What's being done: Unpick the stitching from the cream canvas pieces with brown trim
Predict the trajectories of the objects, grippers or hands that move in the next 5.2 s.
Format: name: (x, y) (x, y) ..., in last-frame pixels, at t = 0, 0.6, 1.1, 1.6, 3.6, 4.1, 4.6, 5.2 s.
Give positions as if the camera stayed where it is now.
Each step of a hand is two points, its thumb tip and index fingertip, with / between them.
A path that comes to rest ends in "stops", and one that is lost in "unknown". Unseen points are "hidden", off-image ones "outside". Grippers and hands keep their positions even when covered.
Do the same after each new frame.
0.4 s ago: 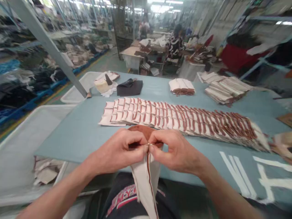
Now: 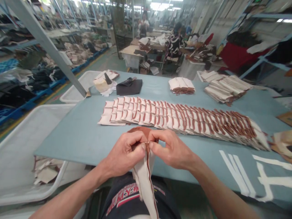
cream canvas piece with brown lining: (144, 167) (145, 169) (149, 149) (142, 145) hidden hidden (173, 138) (149, 138)
white fabric strip: (232, 172) (232, 172) (232, 172) (232, 172) (234, 153) (228, 152) (214, 141) (171, 132)
left hand: (146, 146)/(142, 155) (148, 140)/(142, 154) (144, 126)/(138, 136) (145, 131)/(147, 140) unknown
right hand: (151, 144)/(155, 150) (154, 147)/(160, 154) (148, 124)/(146, 123) (147, 134)/(148, 137) (229, 153)/(232, 154) (223, 152)/(225, 153) (209, 144)/(207, 148) (167, 130)/(161, 142)

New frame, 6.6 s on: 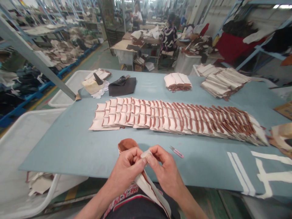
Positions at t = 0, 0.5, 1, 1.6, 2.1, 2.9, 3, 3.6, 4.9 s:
cream canvas piece with brown lining: (141, 173) (131, 166) (131, 155) (129, 147) (131, 155) (127, 154) (127, 154) (126, 149) (127, 154)
white fabric strip: (147, 156) (146, 165) (146, 155) (140, 152) (141, 152) (139, 153) (139, 153) (140, 151) (144, 174)
left hand: (151, 156)/(142, 164) (132, 154)/(129, 169) (132, 150)/(128, 162) (137, 135)/(136, 149) (138, 137)/(132, 152) (135, 141)/(127, 156) (135, 140)/(127, 154) (131, 132)/(135, 152) (133, 153)/(129, 158)
right hand: (147, 153)/(147, 160) (145, 157)/(144, 166) (145, 150)/(146, 158) (140, 143)/(142, 150) (144, 145)/(144, 148) (139, 146)/(139, 150) (139, 145)/(139, 149) (141, 144)/(144, 151) (136, 149)/(143, 159)

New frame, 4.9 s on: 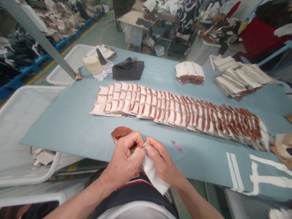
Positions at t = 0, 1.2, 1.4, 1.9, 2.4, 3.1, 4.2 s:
cream canvas piece with brown lining: (135, 149) (131, 164) (131, 166) (137, 178) (146, 171) (149, 168) (144, 171)
white fabric strip: (154, 173) (148, 209) (148, 209) outside (162, 207) (163, 197) (160, 207)
left hand: (141, 149)/(138, 153) (129, 172)/(137, 176) (127, 170)/(137, 176) (136, 183)/(151, 191) (144, 174)/(159, 174) (153, 171)/(141, 177) (162, 197)/(131, 188)
right hand: (146, 144)/(152, 156) (140, 167)/(152, 171) (142, 165)/(154, 174) (147, 189)/(155, 190) (160, 177)/(167, 188) (166, 171)/(164, 179) (148, 181)/(161, 173)

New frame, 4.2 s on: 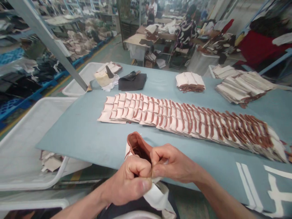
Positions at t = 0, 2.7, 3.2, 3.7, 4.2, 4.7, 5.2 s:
cream canvas piece with brown lining: (106, 110) (85, 133) (158, 150) (164, 163) (166, 169) (172, 179) (170, 176)
left hand: (156, 181)/(132, 179) (89, 121)/(92, 121) (149, 155)/(149, 153) (162, 166)/(164, 169) (165, 166)/(163, 173) (167, 166)/(162, 178) (171, 164)/(159, 171)

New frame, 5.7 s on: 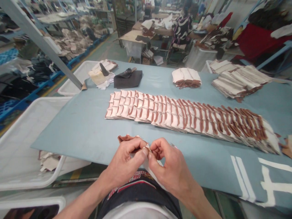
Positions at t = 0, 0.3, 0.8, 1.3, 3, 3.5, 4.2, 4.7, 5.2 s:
cream canvas piece with brown lining: (145, 157) (142, 154) (140, 161) (141, 153) hidden hidden (166, 148) (138, 153) (145, 151)
white fabric strip: (239, 176) (239, 176) (239, 176) (239, 176) (252, 161) (246, 155) (238, 130) (154, 136) (151, 120)
left hand: (148, 149)/(145, 159) (142, 144)/(143, 156) (137, 137)/(136, 151) (145, 149)/(140, 160) unknown
right hand: (150, 152)/(151, 154) (145, 150)/(147, 151) (138, 151)/(145, 162) (148, 155)/(150, 165) (234, 159)/(238, 159) (227, 153)/(229, 153) (195, 134)/(187, 147) (153, 138)/(151, 153) (160, 141)/(154, 144)

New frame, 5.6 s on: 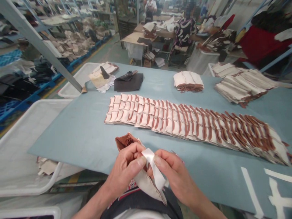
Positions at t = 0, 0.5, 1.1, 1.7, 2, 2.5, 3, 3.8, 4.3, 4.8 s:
cream canvas piece with brown lining: (141, 170) (142, 174) (130, 171) (138, 172) (137, 175) (138, 176) (137, 177) (140, 171) (129, 160) (139, 192)
white fabric strip: (155, 167) (151, 160) (144, 170) (149, 168) (147, 168) (148, 169) (146, 168) (146, 166) (146, 170) (146, 184)
left hand: (148, 156)/(147, 163) (144, 154)/(143, 161) (133, 169)/(127, 178) (140, 158)/(142, 174) (141, 158)/(134, 175) (141, 160)/(129, 176) (140, 159)/(129, 174) (142, 164)/(143, 170) (143, 166)/(142, 175) (138, 165)/(139, 171)
right hand: (153, 157)/(152, 173) (148, 154)/(150, 165) (144, 164)/(146, 174) (150, 162)/(152, 174) (150, 164)/(150, 176) (149, 164)/(150, 175) (147, 164)/(148, 176) (145, 160)/(148, 166) (149, 153)/(145, 163) (154, 154)/(150, 146)

